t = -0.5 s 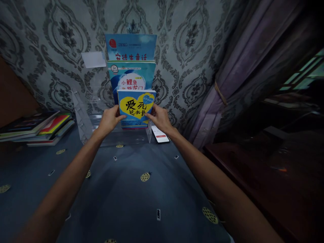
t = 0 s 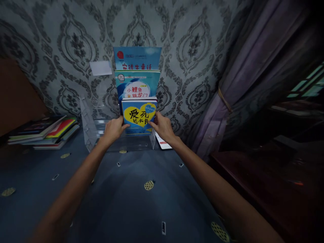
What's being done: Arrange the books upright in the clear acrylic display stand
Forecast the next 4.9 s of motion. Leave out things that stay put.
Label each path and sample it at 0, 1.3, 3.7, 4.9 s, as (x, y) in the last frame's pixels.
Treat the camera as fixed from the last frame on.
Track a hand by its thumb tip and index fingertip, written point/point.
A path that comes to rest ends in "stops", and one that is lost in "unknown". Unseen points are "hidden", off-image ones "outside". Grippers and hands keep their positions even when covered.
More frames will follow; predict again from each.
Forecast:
left hand: (128, 124)/(124, 122) (129, 126)/(125, 121) (125, 120)/(125, 107) (124, 121)/(127, 117)

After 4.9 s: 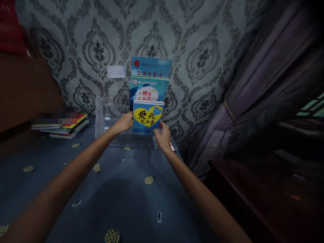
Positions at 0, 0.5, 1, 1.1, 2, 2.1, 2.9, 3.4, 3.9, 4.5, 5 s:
left hand: (133, 120)/(135, 116) (134, 114)/(136, 104) (135, 118)/(138, 105) (135, 119)/(138, 107) (134, 122)/(137, 109) (132, 122)/(135, 111) (122, 133)/(127, 125) (135, 117)/(136, 101) (131, 119)/(133, 105) (114, 139)/(120, 138) (128, 128)/(128, 123)

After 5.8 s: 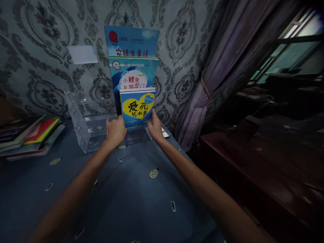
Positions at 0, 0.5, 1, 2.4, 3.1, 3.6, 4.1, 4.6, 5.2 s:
black book with colorful pictures: (13, 131) (13, 131) (1, 135) (28, 145) (44, 160) (52, 172) (90, 186) (96, 186) (91, 186)
left hand: (121, 123)/(123, 122) (110, 136)/(118, 130) (6, 139)/(1, 135) (32, 159)/(41, 146) (50, 177)/(59, 162) (55, 186)/(63, 172) (107, 193)/(107, 180) (80, 171)/(85, 162) (108, 179)/(113, 169)
right hand: (147, 122)/(151, 108) (144, 142)/(145, 129) (134, 159)/(129, 158) (134, 160)/(129, 161) (133, 162)/(129, 163) (133, 164)/(128, 165) (133, 165)/(127, 166) (117, 197)/(108, 187) (118, 192)/(110, 183)

